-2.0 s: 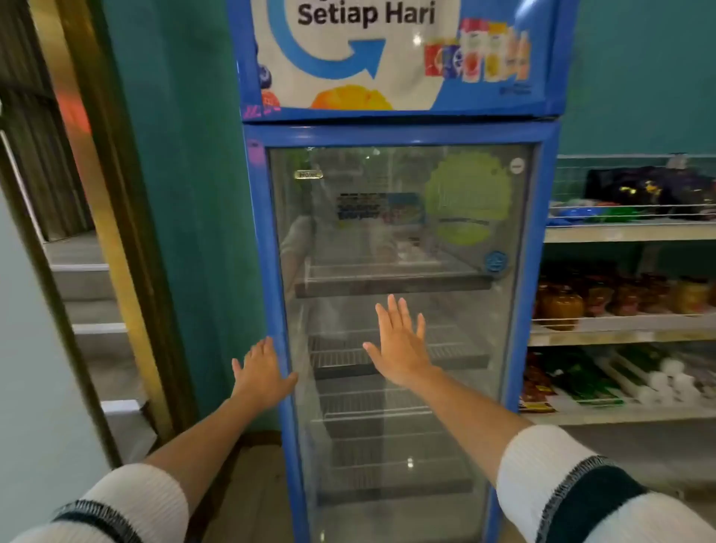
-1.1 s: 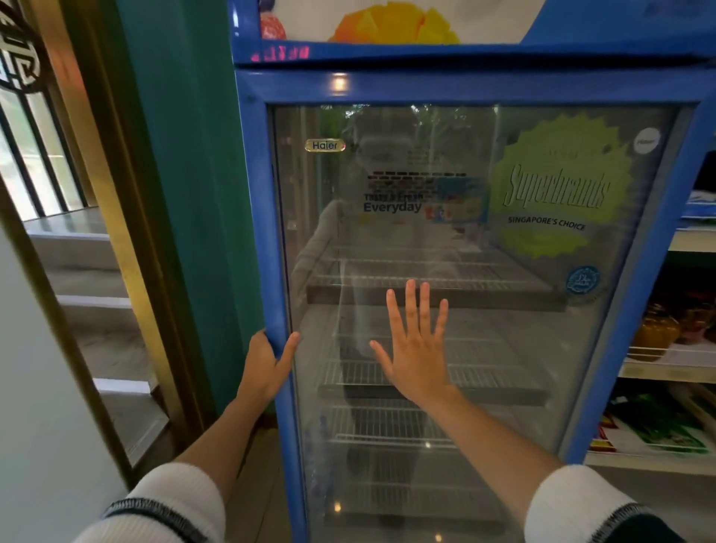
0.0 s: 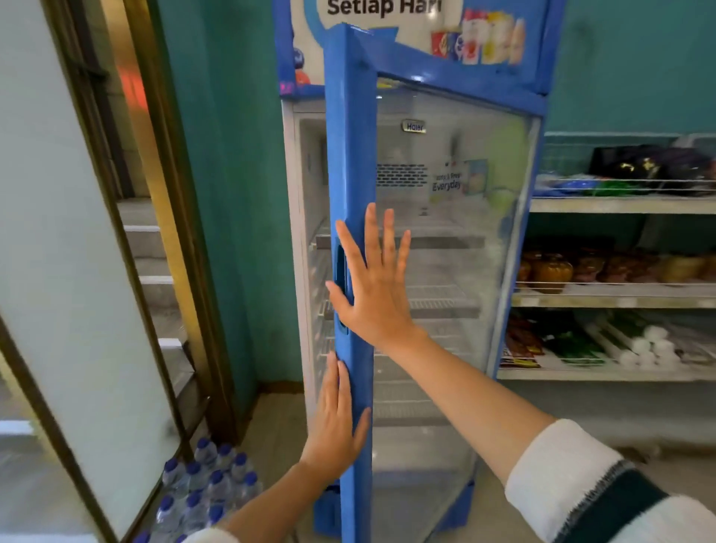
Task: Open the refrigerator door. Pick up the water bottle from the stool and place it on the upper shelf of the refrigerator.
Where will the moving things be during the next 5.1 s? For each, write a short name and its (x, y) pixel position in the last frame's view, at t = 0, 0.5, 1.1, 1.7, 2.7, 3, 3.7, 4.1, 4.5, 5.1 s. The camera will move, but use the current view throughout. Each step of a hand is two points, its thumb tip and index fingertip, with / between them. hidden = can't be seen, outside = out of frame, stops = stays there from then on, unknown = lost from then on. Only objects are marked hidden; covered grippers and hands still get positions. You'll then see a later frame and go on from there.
blue-framed glass refrigerator door: (431, 313) (469, 332) (559, 340) (485, 410) (485, 410) (485, 410) hidden hidden hidden hidden
small blue-capped water bottle: hidden hidden hidden hidden (223, 526) (223, 526) (223, 513) (223, 519) (230, 470) (260, 293)
small blue-capped water bottle: hidden hidden hidden hidden (255, 491) (255, 491) (251, 475) (256, 483) (261, 442) (297, 284)
left hand: (369, 406)/(340, 359) (495, 494)/(464, 423) outside outside/(703, 497) (203, 515)/(179, 466) (216, 524)/(192, 489) (240, 511)/(203, 515) (237, 511)/(217, 512) (242, 462)/(219, 460) (270, 287)/(248, 273)
right hand: (331, 276)/(345, 220) (476, 322)/(510, 250) outside outside (275, 445)/(269, 406) (267, 453)/(260, 420) (260, 481)/(249, 469) (259, 498)/(246, 480) (262, 457)/(258, 442) (293, 285)/(298, 268)

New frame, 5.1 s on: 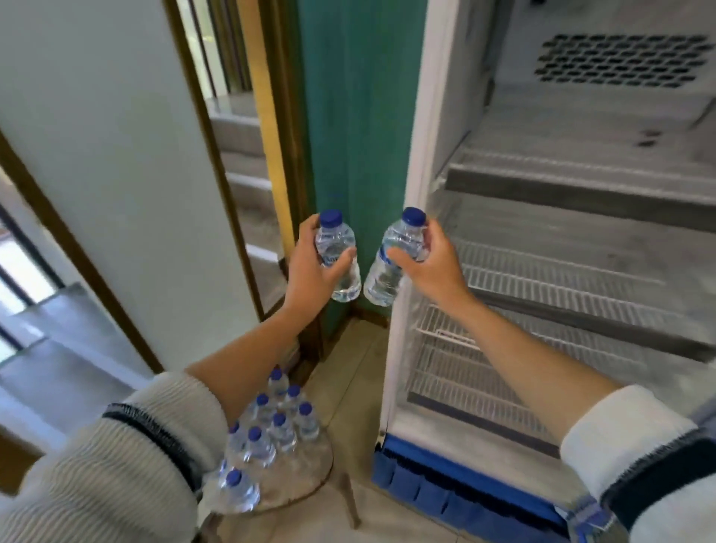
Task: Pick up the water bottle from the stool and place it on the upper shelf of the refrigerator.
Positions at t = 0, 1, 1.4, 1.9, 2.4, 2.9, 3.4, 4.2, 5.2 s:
small blue-capped water bottle: (338, 257) (491, 105) (490, 118) (482, 123) (478, 124) (478, 108) stops
small blue-capped water bottle: (395, 257) (526, 106) (501, 114) (499, 113) (496, 114) (498, 103) stops
left hand: (355, 251)/(328, 221) (512, 86)/(485, 60) (509, 102)/(483, 77) (507, 145)/(461, 115) (498, 146)/(461, 116) (487, 162)/(464, 132) (312, 316)/(311, 304) (228, 504)/(220, 495) (248, 482)/(219, 481)
right hand: (390, 253)/(404, 226) (509, 94)/(523, 70) (483, 105)/(491, 83) (478, 143)/(483, 122) (481, 155)/(476, 129) (511, 152)/(520, 135) (348, 300)/(343, 279) (267, 440)/(267, 422) (254, 467)/(250, 440)

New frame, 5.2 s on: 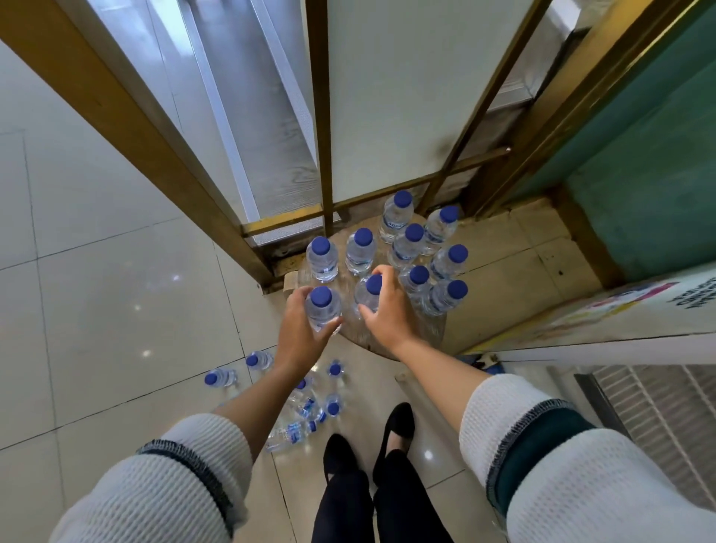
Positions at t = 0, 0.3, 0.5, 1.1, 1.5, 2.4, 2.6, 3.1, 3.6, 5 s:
small blue-capped water bottle: (323, 309) (325, 295) (354, 243) hidden hidden hidden hidden hidden hidden hidden
small blue-capped water bottle: (370, 293) (394, 303) (458, 258) hidden hidden hidden hidden hidden hidden hidden
left hand: (344, 317)/(318, 289) (351, 302)/(322, 259) (382, 251)/(346, 193) unknown
right hand: (359, 305)/(372, 273) (374, 305)/(404, 268) (431, 256)/(474, 213) unknown

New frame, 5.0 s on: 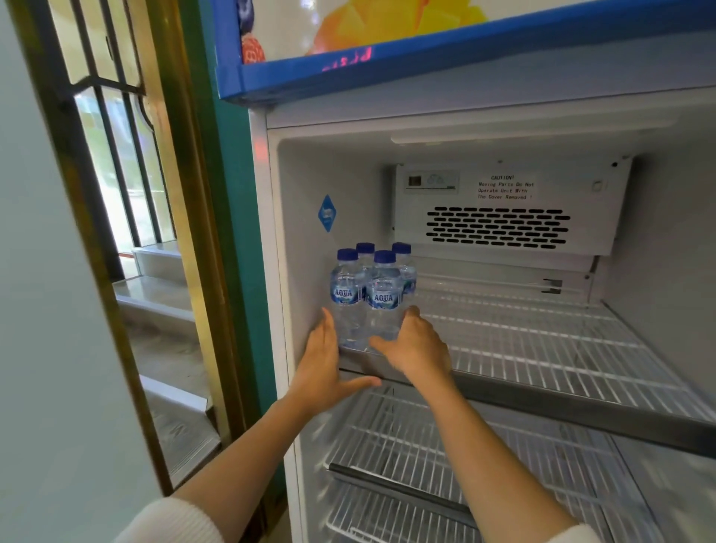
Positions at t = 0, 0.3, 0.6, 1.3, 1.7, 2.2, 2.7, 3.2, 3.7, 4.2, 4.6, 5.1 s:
small blue-capped water bottle: outside outside outside outside outside outside outside outside outside (183, 395) (324, 312) (366, 302)
small blue-capped water bottle: outside outside outside outside outside outside outside outside outside (265, 396) (446, 308) (438, 289)
left hand: (382, 378)/(325, 306) (381, 378)/(325, 307) (375, 383)/(322, 314) outside outside outside outside outside outside (201, 383)/(175, 350) (349, 293)/(309, 262) (393, 286)/(349, 261)
right hand: (372, 336)/(401, 321) (366, 334)/(407, 317) (364, 336)/(410, 314) outside/(131, 539) outside outside outside outside outside/(101, 526) (247, 392)/(282, 351) (433, 294)/(454, 264) (426, 281)/(442, 259)

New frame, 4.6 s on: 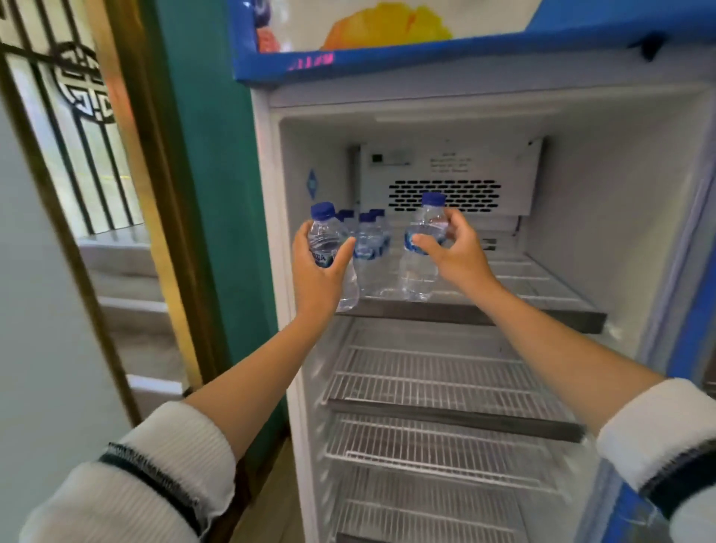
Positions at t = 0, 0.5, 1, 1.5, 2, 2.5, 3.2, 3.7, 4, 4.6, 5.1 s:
small blue-capped water bottle: (332, 256) (359, 252) (360, 250) (412, 246) (411, 253) (399, 254) stops
small blue-capped water bottle: (424, 246) (409, 243) (406, 246) (415, 237) (412, 228) stops
left hand: (354, 238)/(314, 220) (381, 236)/(341, 220) (382, 249)/(341, 222) (425, 249)/(400, 206) (425, 257)/(397, 221) (394, 296)/(376, 274) (383, 338)/(371, 287) (209, 459)/(193, 403) outside outside outside
right hand: (414, 237)/(427, 215) (399, 238)/(409, 220) (398, 261)/(405, 236) (405, 267)/(410, 245) (417, 297)/(422, 261) (411, 281)/(408, 265) (387, 288)/(414, 255) (236, 398)/(232, 374) (149, 533)/(151, 494) outside outside

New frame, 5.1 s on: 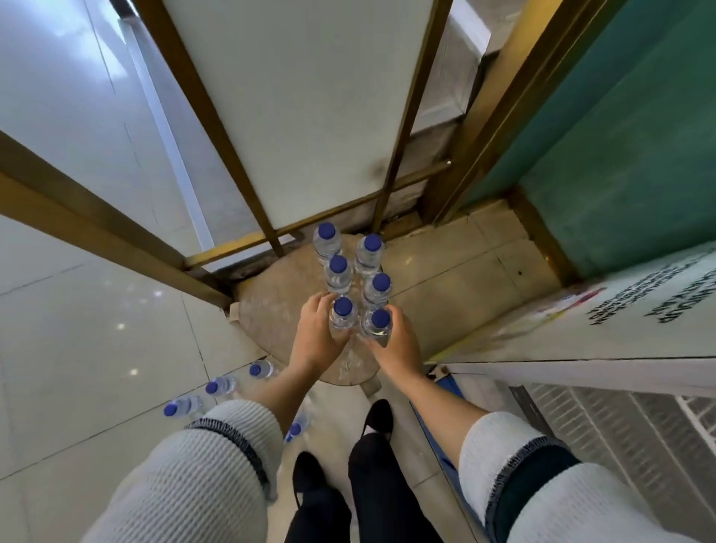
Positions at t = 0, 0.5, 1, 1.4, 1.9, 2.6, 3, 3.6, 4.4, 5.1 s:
small blue-capped water bottle: (342, 315) (331, 330) (387, 337) hidden hidden hidden hidden hidden hidden hidden
small blue-capped water bottle: (376, 324) (388, 340) (520, 399) hidden hidden hidden hidden hidden hidden hidden
left hand: (356, 327)/(339, 293) (342, 341)/(331, 310) (414, 359)/(390, 288) unknown
right hand: (360, 336)/(381, 309) (368, 347)/(389, 327) (497, 385)/(543, 349) unknown

